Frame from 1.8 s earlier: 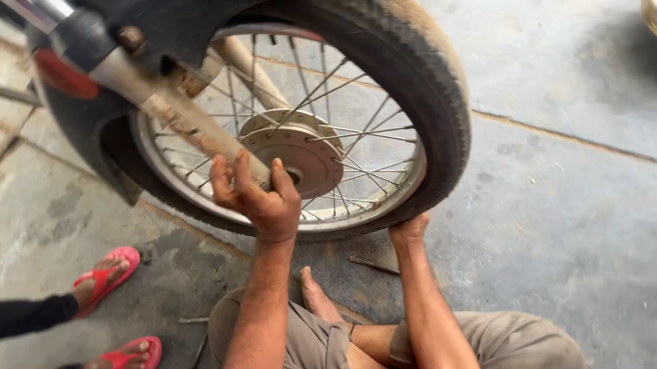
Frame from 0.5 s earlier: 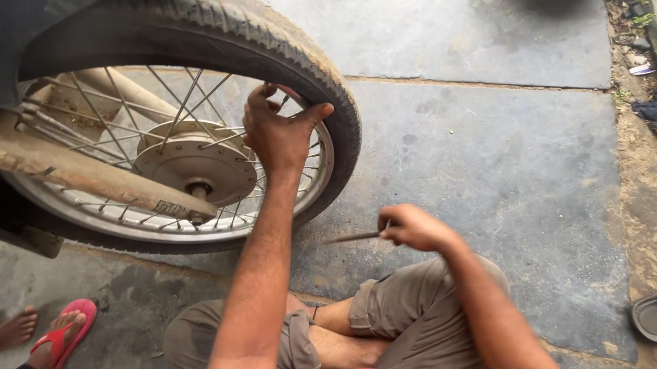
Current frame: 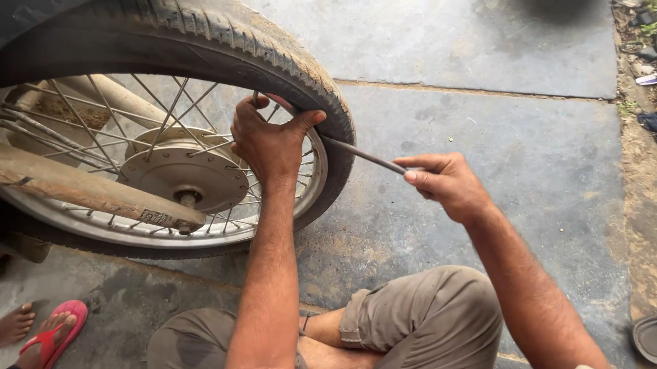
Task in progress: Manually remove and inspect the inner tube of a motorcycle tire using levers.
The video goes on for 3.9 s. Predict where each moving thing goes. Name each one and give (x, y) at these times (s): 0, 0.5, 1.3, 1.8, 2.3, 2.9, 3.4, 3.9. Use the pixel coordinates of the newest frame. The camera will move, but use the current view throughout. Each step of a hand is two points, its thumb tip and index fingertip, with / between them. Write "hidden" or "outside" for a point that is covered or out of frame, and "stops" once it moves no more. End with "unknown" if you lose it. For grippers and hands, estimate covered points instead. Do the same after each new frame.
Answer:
spoked motorcycle front wheel with tire: (187, 159) (188, 155) (194, 169) (205, 168) (209, 166) (212, 160) (175, 177) (112, 205)
metal tire lever: (370, 158) (364, 148) (349, 186) (380, 211) (372, 208) (299, 207) hidden hidden
left hand: (328, 111)/(263, 102) (329, 111)/(265, 104) (319, 143)/(275, 96) (361, 181)/(314, 144) (365, 167)/(319, 157) (214, 201)/(169, 179) (118, 182)/outside (109, 191)/outside
right hand: (404, 176)/(396, 165) (393, 157)/(387, 155) (368, 207)/(375, 208) (397, 224)/(391, 220) (382, 216)/(376, 214) (296, 230)/(298, 226) unknown

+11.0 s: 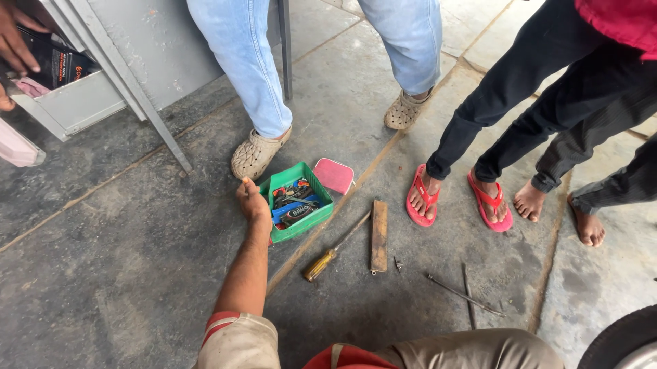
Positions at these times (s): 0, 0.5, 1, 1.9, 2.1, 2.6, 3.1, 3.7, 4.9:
left hand: (245, 178)/(247, 183) (256, 176)/(256, 181) (290, 177)/(272, 172) outside outside outside outside outside outside

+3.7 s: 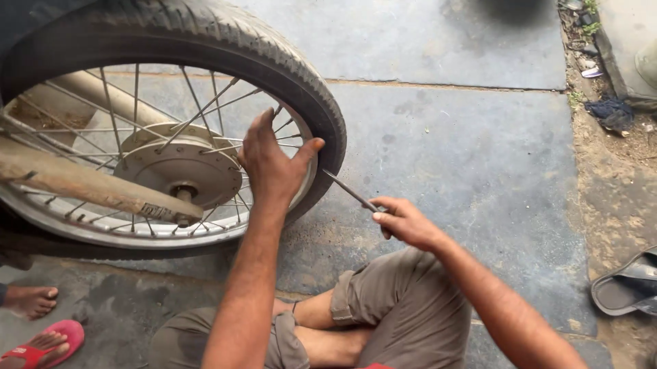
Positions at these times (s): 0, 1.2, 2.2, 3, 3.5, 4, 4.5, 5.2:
spoked motorcycle front wheel with tire: (180, 154) (180, 172) (201, 166) (187, 165) (179, 185) (181, 175) (183, 166) (198, 182)
metal tire lever: (352, 193) hidden (332, 258) (337, 247) (372, 258) (379, 174) (361, 130) (309, 183)
left hand: (320, 146)/(272, 112) (309, 155)/(275, 120) (125, 182)/(35, 193) (137, 186)/(52, 197) (279, 125)/(226, 102) (298, 103)/(204, 77) (304, 98)/(205, 79) (302, 117)/(225, 85)
right hand: (371, 216)/(363, 213) (287, 221)/(291, 224) (352, 134)/(336, 122) (360, 221)/(362, 218) (395, 245)/(398, 239) (413, 199)/(397, 183) (390, 142)/(377, 138) (293, 199)/(294, 202)

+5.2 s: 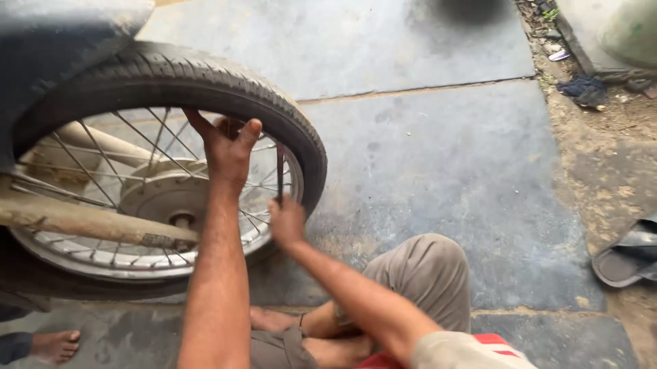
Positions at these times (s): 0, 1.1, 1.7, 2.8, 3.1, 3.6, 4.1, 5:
spoked motorcycle front wheel with tire: (169, 190) (171, 170) (168, 167) (154, 181) (160, 167) (145, 142) (159, 170) (153, 177)
metal tire lever: (280, 179) (341, 164) (319, 184) (303, 253) (303, 253) (303, 253) (303, 253) (326, 195)
left hand: (255, 115)/(182, 94) (273, 113)/(179, 95) (279, 111)/(181, 86) (178, 174)/(158, 165) (162, 161)/(148, 158) (160, 157)/(156, 180) (168, 169)/(161, 188) (249, 102)/(140, 96)
right hand: (271, 197)/(273, 200) (362, 170)/(357, 164) (328, 205)/(326, 207) (332, 215)/(330, 217) (321, 171)/(312, 161) (321, 92)/(306, 101) (309, 104)/(311, 113) (347, 208)/(346, 209)

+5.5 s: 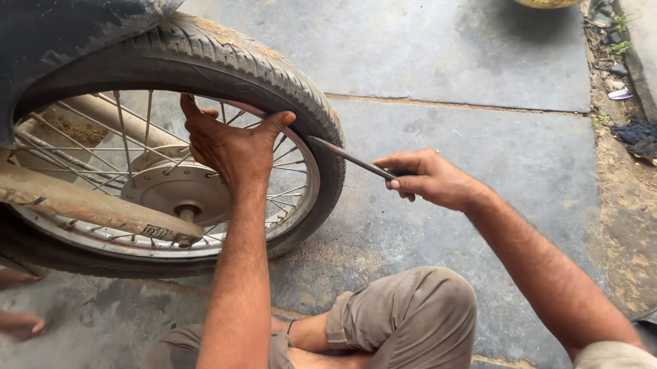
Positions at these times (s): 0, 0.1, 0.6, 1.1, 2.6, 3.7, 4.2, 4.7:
spoked motorcycle front wheel with tire: (180, 174) (178, 172) (185, 169) (183, 167) (200, 176) (198, 178) (188, 177) (199, 185)
metal tire lever: (355, 160) (360, 161) (361, 171) (350, 134) (366, 213) (301, 200) (314, 279) (337, 280)
left hand: (291, 115)/(184, 97) (291, 116)/(184, 98) (291, 113)/(187, 96) (292, 112)/(191, 98) (337, 161)/(278, 118) (335, 178)/(294, 124) (289, 258)/(261, 235) (306, 266)/(282, 246)
right hand: (388, 187)/(373, 168) (392, 189)/(378, 173) (394, 191)/(391, 177) (386, 145)/(377, 136) (381, 240)/(372, 209) (273, 208)/(273, 207) (334, 266)/(335, 263) (223, 140)/(225, 96)

